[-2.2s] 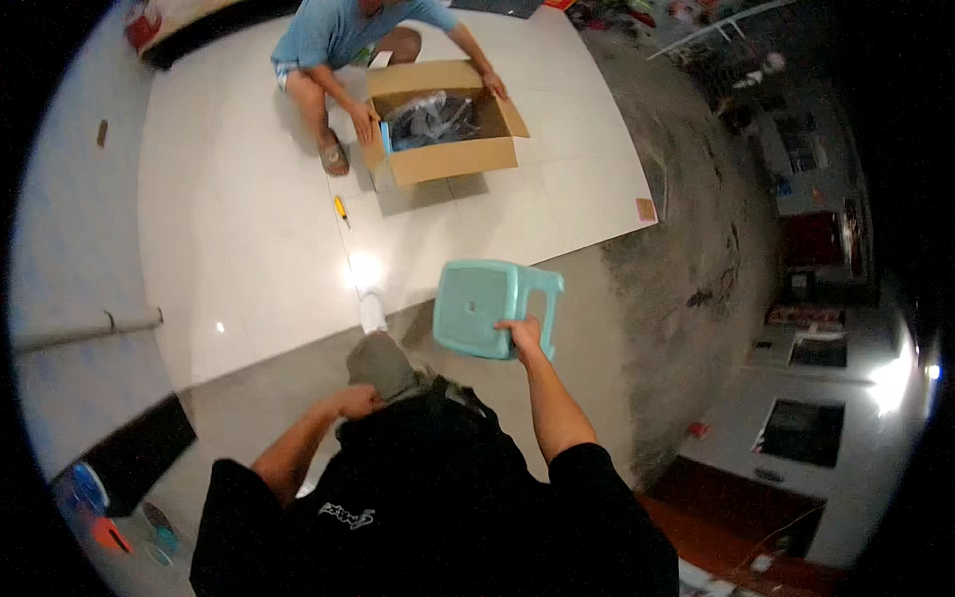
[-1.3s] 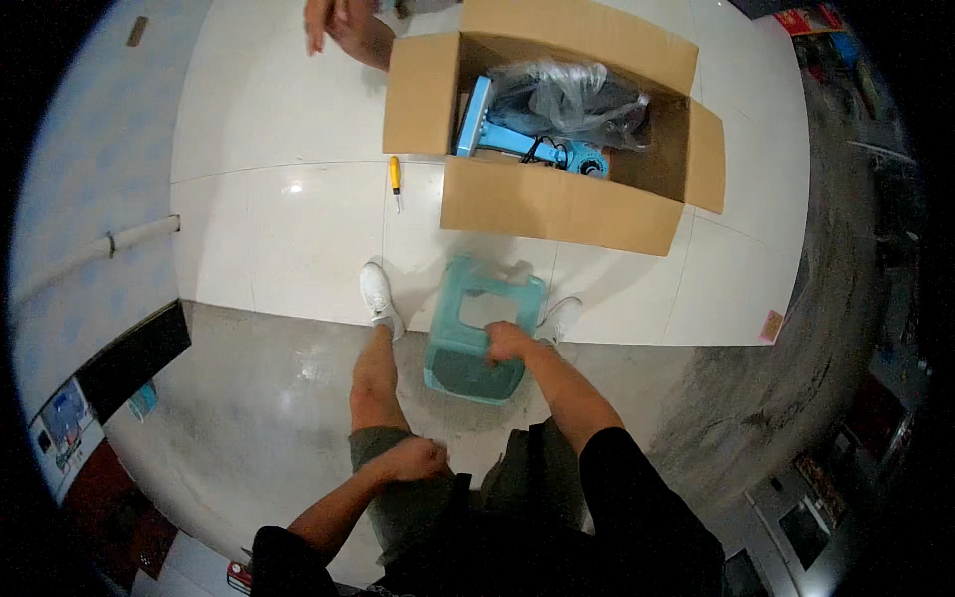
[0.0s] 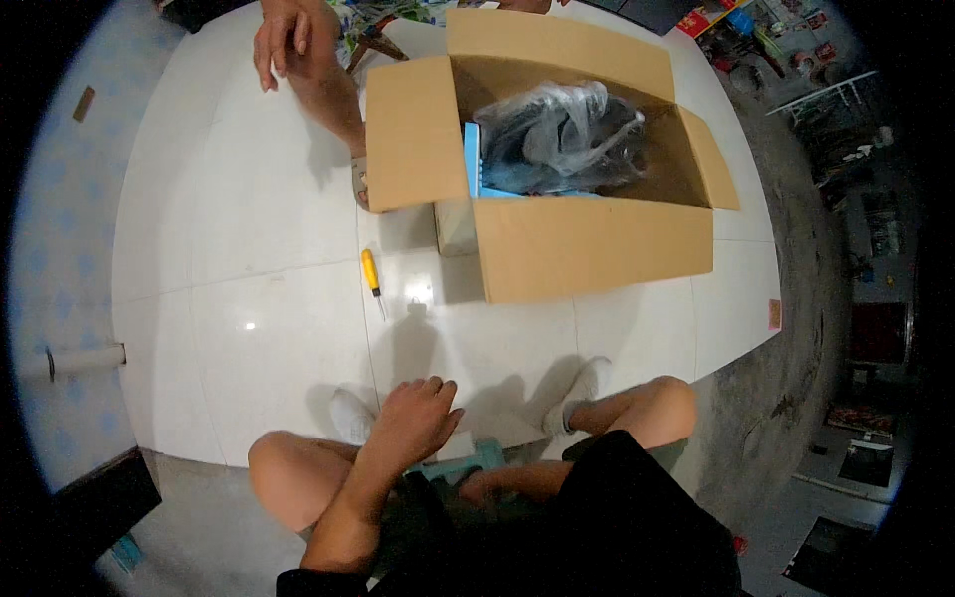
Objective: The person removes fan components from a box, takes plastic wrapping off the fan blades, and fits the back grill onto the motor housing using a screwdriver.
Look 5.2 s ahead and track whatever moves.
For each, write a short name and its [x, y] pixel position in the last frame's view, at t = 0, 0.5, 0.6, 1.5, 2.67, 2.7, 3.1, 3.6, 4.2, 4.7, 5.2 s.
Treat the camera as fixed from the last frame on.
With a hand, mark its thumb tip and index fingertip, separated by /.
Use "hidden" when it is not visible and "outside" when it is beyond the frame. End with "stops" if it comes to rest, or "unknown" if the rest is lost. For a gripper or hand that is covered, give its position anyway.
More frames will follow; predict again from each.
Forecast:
teal plastic stool: [460, 466] [484, 463] stops
round wire fan grill with silver blades: [563, 143] [563, 143] [563, 143] [563, 143] [676, 65] [684, 61] [725, 94] [415, 223] [340, 323] [340, 340] [329, 359]
clear plastic bag: [567, 134] [567, 134] [567, 134] [567, 134] [690, 74] [699, 70] [761, 122] [414, 225] [322, 337] [318, 348] [318, 357]
left hand: [458, 411]/[449, 387] [466, 436]/[464, 408] [473, 438]/[470, 406] [478, 238]/[487, 198] [475, 242]/[472, 188] [475, 241]/[464, 185] [441, 238]/[413, 199] [237, 301]/[253, 286] [279, 344]/[259, 334] [280, 346]/[282, 342] [309, 350]/[309, 357]
right hand: [480, 503]/[467, 494] [455, 456]/[447, 436] [474, 398]/[465, 377] [557, 175]/[562, 153] [798, 51]/[798, 43] [810, 53]/[811, 47] unknown

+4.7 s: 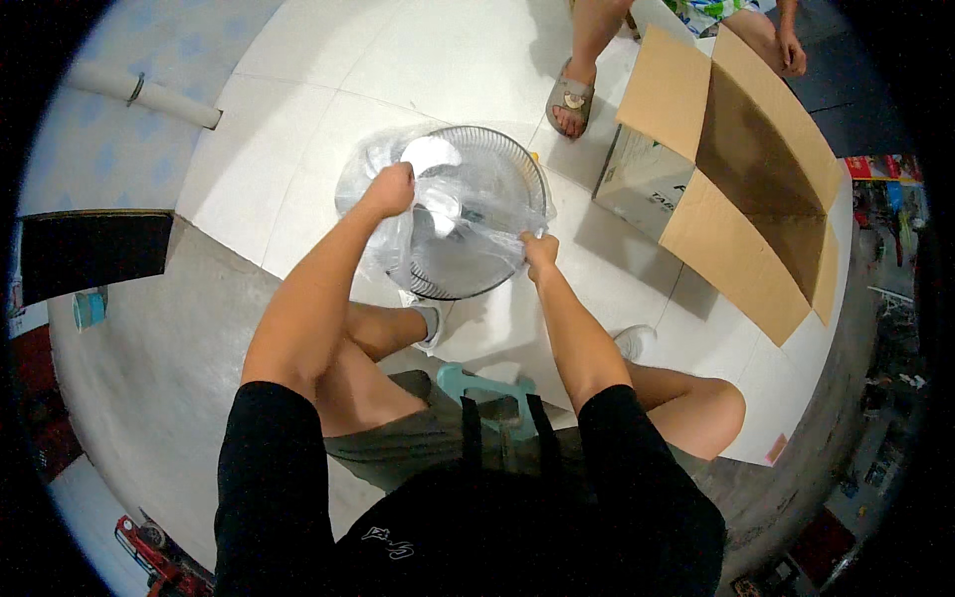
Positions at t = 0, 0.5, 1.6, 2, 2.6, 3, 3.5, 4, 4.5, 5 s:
round wire fan grill with silver blades: [460, 212] [463, 213] [468, 216] [476, 218] [483, 225] [470, 216] [477, 240] [463, 237] stops
clear plastic bag: [436, 206] [454, 207] [456, 202] [467, 210] [462, 221] [469, 223] [439, 230] [432, 223] [422, 217] [380, 206]
left hand: [412, 180]/[413, 178] [452, 194]/[446, 200] [439, 206]/[443, 204] [454, 196]/[451, 195] [481, 213]/[455, 180] [504, 193]/[514, 163] [455, 131]/[439, 79] [478, 140]/[474, 133] [539, 223]/[545, 174] [331, 87]/[332, 90]
right hand: [524, 234]/[529, 236] [449, 283]/[461, 260] [524, 255]/[528, 256] [478, 279]/[480, 280] [539, 273]/[536, 260] [547, 262]/[543, 243] [574, 271]/[566, 251] [565, 270]/[557, 242] stops

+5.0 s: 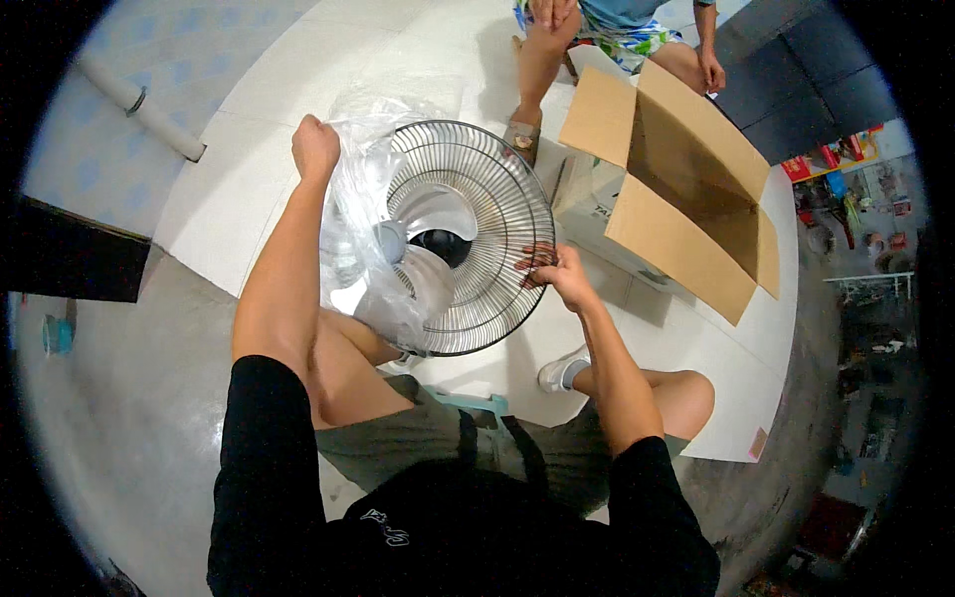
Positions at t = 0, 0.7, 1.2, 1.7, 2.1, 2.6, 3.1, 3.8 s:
cardboard box: [671, 194] [671, 194] [671, 194] [671, 194] [671, 194] [671, 194] [810, 271] [783, 302]
round wire fan grill with silver blades: [442, 239] [491, 246] [462, 230] [482, 231] [462, 230] [457, 200] stops
clear plastic bag: [366, 224] [333, 235] [158, 329] [193, 383] [222, 400] stops
left hand: [322, 118]/[321, 122] [152, 235]/[150, 237] [129, 419]/[124, 423] [223, 336]/[219, 327] [642, 407]/[641, 394] [628, 384]/[627, 355] [662, 362]/[657, 337] [684, 332]/[696, 309]
right hand: [536, 270]/[524, 251] [523, 290]/[510, 269] [539, 292]/[535, 273] [538, 285]/[532, 271] [501, 280]/[499, 265] [512, 260]/[510, 251] [750, 265]/[761, 244] [701, 339]/[701, 334]

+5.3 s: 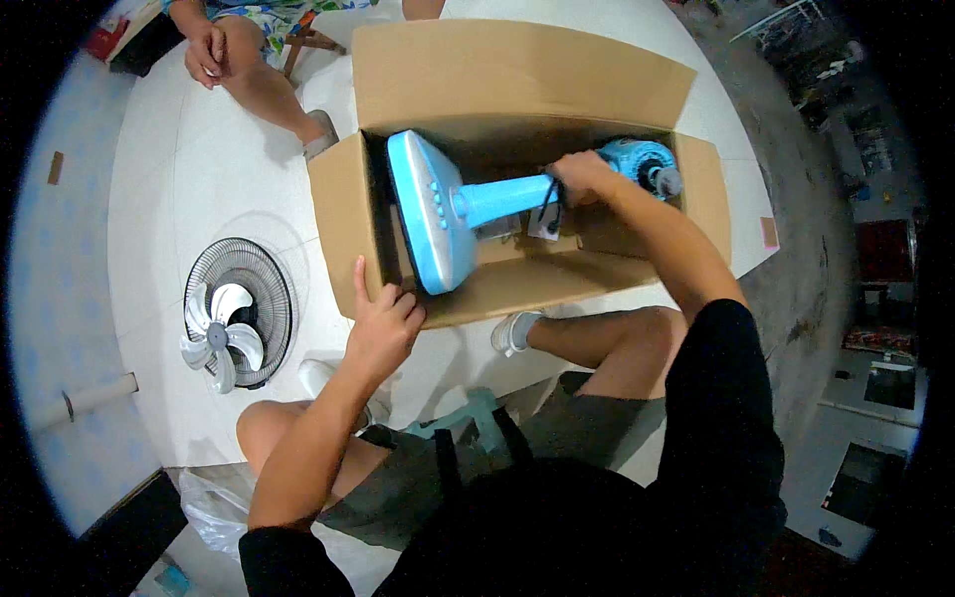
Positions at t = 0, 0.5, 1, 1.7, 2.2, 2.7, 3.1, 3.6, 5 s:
cardboard box: [515, 187] [504, 165] [567, 134] [613, 123] stops
blue fan base with motor housing: [519, 196] [704, 116] [771, 342] [715, 338] [494, 230] [450, 262] [431, 277] [430, 314] [400, 322]
gray plastic locking knob: [668, 182] hidden hidden hidden [646, 199] [524, 263] [486, 306] [467, 328] [446, 335]
left hand: [415, 316]/[414, 313] [414, 267]/[403, 245] [474, 204]/[455, 195] [452, 356]/[448, 332] [382, 408]/[375, 392] [353, 413]/[346, 384] [376, 402]/[377, 369] [390, 352]/[385, 299] [424, 337]/[433, 325]
right hand: [573, 198]/[557, 176] [769, 174]/[752, 116] [759, 375]/[770, 358] [717, 372]/[725, 345] [537, 198]/[533, 184] [453, 238]/[443, 222] [438, 277]/[431, 262] [472, 339]/[485, 325] [460, 324]/[452, 342]

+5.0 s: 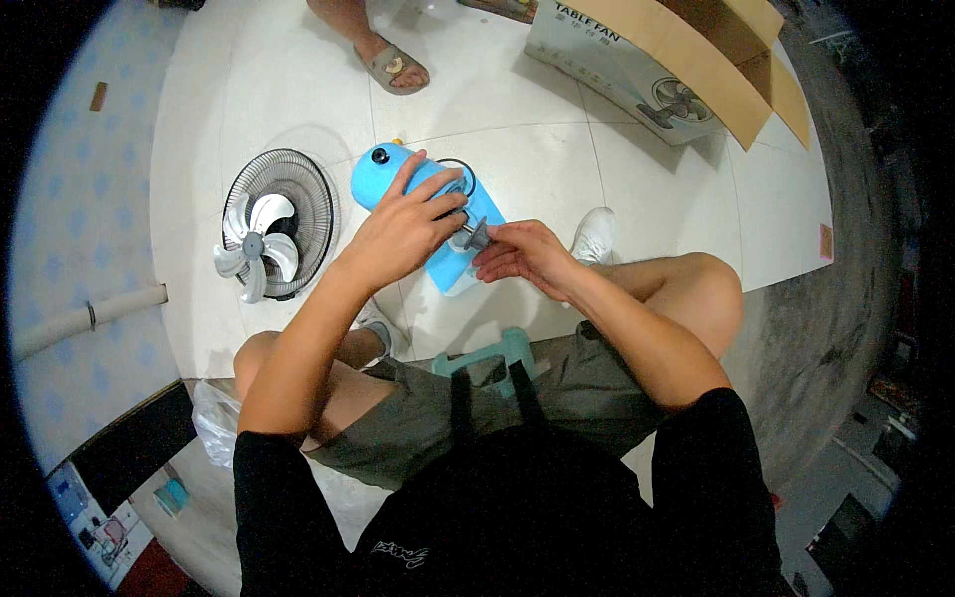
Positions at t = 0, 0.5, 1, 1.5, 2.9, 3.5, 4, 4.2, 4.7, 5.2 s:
gray plastic locking knob: [476, 236] [470, 241] [482, 233] [485, 233] [481, 234] [483, 231] [488, 231] stops
right hand: [490, 222]/[481, 243] [483, 228]/[479, 251] [481, 234]/[483, 242] [487, 229]/[486, 243] [485, 222]/[478, 244] [488, 223]/[486, 229] [488, 223]/[484, 242] [485, 231]/[488, 235] [485, 240]/[492, 226] [484, 237]/[495, 229]

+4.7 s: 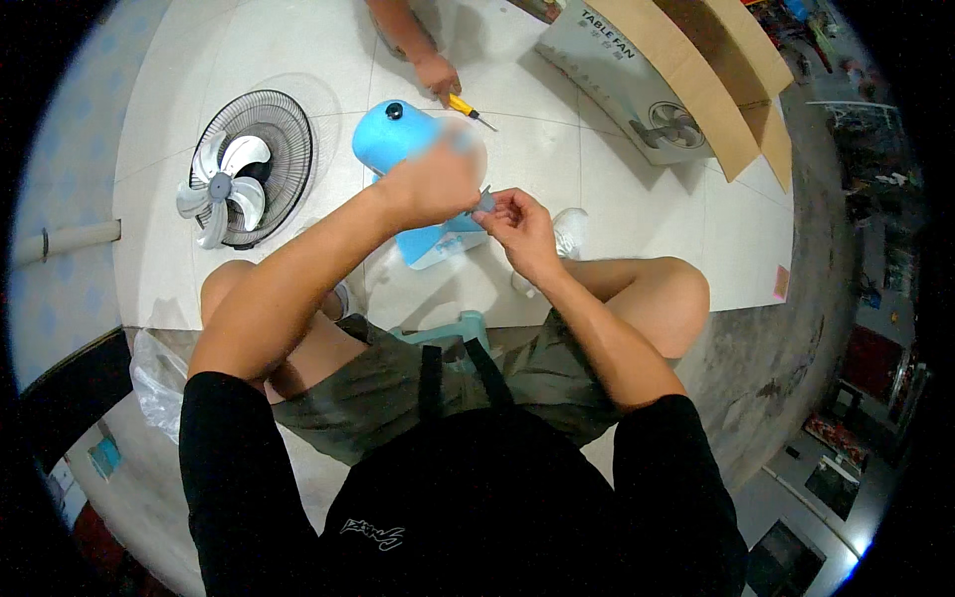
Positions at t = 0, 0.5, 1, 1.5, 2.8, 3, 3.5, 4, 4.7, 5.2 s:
right hand: [477, 213]/[486, 201] [478, 210]/[488, 204] [484, 200]/[478, 215] [487, 198]/[476, 217] [498, 200]/[486, 205] [488, 227]/[486, 204] [476, 227]/[485, 203] [486, 202]/[484, 203] [494, 194]/[482, 209] [484, 193]/[480, 196]

